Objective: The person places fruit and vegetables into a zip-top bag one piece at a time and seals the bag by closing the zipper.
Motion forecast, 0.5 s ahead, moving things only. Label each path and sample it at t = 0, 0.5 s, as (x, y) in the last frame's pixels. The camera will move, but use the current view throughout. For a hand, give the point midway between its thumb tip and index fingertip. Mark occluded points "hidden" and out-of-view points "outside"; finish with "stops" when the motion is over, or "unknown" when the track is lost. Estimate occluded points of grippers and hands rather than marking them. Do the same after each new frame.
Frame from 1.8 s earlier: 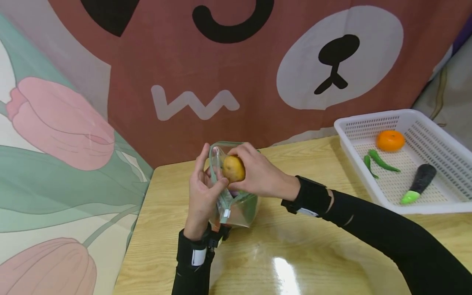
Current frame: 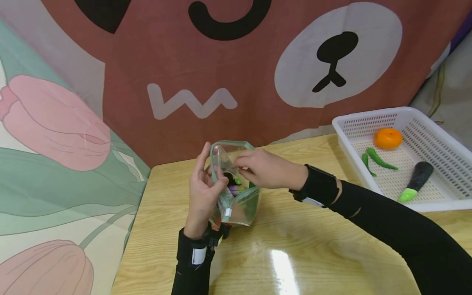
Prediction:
right hand: (238, 173) (266, 152)

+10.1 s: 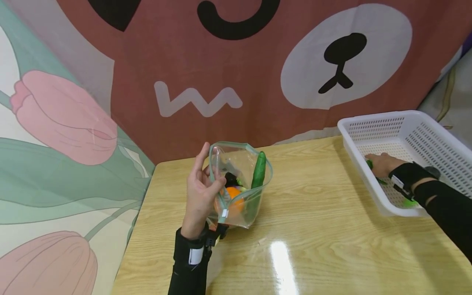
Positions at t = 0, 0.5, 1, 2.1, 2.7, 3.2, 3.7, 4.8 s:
pair of green chili peppers: hidden hidden (388, 169) (322, 133) (250, 164) (233, 178) (232, 183) (238, 183)

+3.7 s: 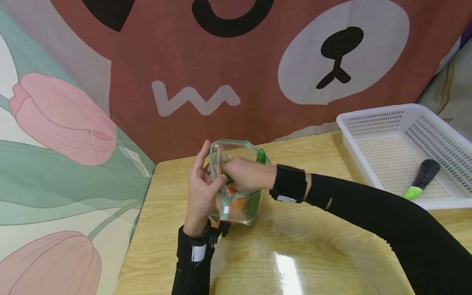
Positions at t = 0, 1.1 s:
right hand: (221, 183) (237, 178)

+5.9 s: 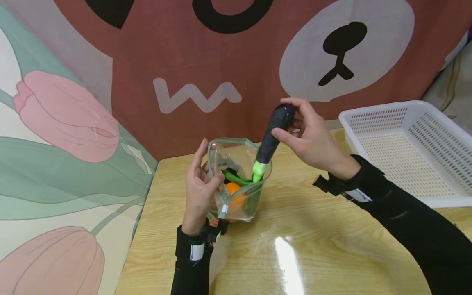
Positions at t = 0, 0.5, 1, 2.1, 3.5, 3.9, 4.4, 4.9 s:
orange tangerine: (235, 195) (235, 195) (235, 195) (235, 195) (235, 195) (235, 195) (234, 194) (243, 182)
pair of green chili peppers: (235, 178) (235, 178) (235, 178) (235, 178) (235, 178) (235, 178) (229, 170) (239, 175)
dark eggplant with green stem: (273, 139) (252, 143) (231, 154) (228, 173) hidden hidden hidden (234, 201)
left hand: (216, 156) (215, 156) (215, 155) (215, 154) (216, 153) (213, 151) (218, 153) (219, 170)
right hand: (280, 117) (258, 124) (234, 144) (228, 177) (251, 163) (225, 204) (242, 188) (268, 163)

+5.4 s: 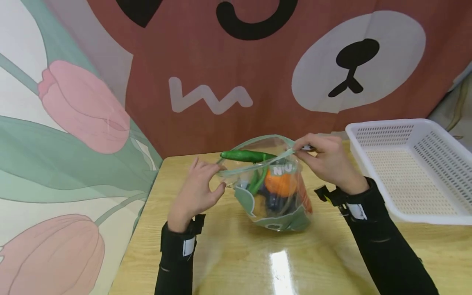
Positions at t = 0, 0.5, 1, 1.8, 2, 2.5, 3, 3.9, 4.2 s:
clear zip-top bag with green trim: (271, 184) (275, 178) (276, 176) (285, 177) (281, 177) (271, 178) (271, 177) (279, 179) (286, 179)
yellow potato: (260, 206) (268, 215) (277, 214) hidden hidden hidden hidden hidden hidden
orange tangerine: (281, 181) (287, 178) (285, 173) (295, 177) hidden hidden hidden (307, 184) (303, 182)
pair of green chili peppers: (257, 181) (263, 170) (263, 169) (275, 179) hidden hidden hidden hidden hidden
dark eggplant with green stem: (277, 202) (290, 203) (294, 197) (301, 199) stops
left hand: (225, 177) (220, 167) (228, 170) (264, 149) (303, 146) (327, 139) (330, 141) (317, 143) (308, 145)
right hand: (297, 151) (318, 129) (317, 129) (317, 135) (315, 135) (326, 140) (335, 138) (344, 137) (345, 138)

